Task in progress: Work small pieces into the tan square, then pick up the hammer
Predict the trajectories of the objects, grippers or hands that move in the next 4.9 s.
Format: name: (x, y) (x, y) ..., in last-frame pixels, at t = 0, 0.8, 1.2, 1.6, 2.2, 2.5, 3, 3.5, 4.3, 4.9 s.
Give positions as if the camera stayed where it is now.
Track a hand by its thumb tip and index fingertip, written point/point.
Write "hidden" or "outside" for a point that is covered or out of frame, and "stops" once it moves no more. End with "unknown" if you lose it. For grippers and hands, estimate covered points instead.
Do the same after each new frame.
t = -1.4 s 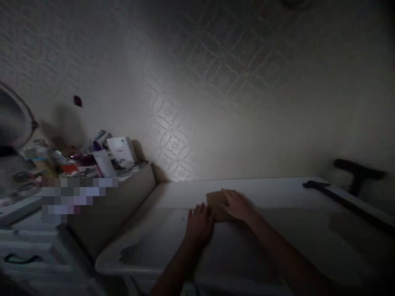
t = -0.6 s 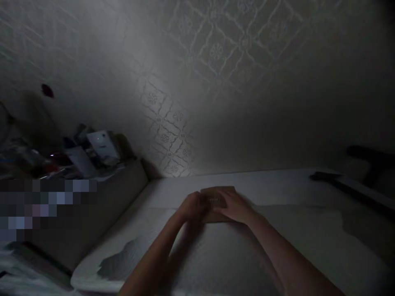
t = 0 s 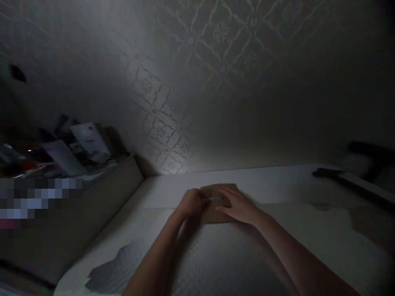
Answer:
left hand: (208, 201)/(208, 203) (177, 190)/(178, 190) (191, 190)/(192, 184) (210, 200)/(212, 202) (211, 199)/(208, 202) (210, 198)/(208, 202) (209, 199)/(210, 201) (180, 194)/(181, 194) (211, 200)/(218, 198) (188, 188)/(189, 187)

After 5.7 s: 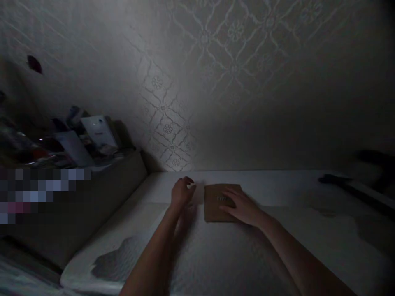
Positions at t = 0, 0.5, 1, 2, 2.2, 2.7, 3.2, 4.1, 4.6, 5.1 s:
left hand: (193, 187)/(192, 184) (216, 199)/(223, 198) (182, 182)/(184, 181) (220, 200)/(225, 196) (220, 201)/(225, 200) (215, 191)/(214, 193) (180, 190)/(181, 188) (221, 200)/(226, 201) (223, 200)/(225, 198) (223, 195)/(221, 195)

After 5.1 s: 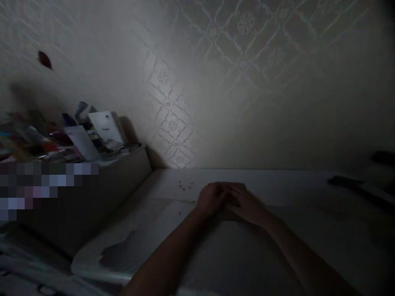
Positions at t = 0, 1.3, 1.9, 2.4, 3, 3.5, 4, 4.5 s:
left hand: (227, 193)/(224, 193) (229, 201)/(235, 200) (227, 198)/(229, 198) (205, 181)/(205, 182) (181, 186)/(182, 185) (184, 183)/(185, 182) (206, 176)/(209, 178) (208, 178)/(208, 180)
right hand: (225, 205)/(223, 192) (229, 204)/(222, 191) (226, 204)/(222, 192) (224, 205)/(225, 191) (225, 205)/(225, 192) (225, 204)/(225, 191) (241, 189)/(238, 179) (238, 189)/(235, 178)

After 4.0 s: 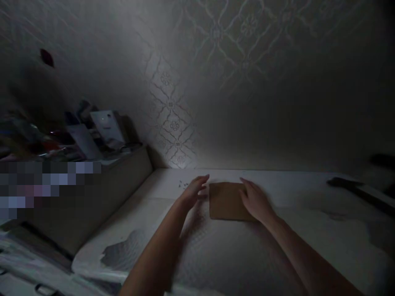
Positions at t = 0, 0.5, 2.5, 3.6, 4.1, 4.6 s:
tan cardboard square: (229, 201) (227, 201) hidden (134, 204) stops
hammer: (364, 195) (364, 195) hidden (213, 211) (157, 195) (167, 193)

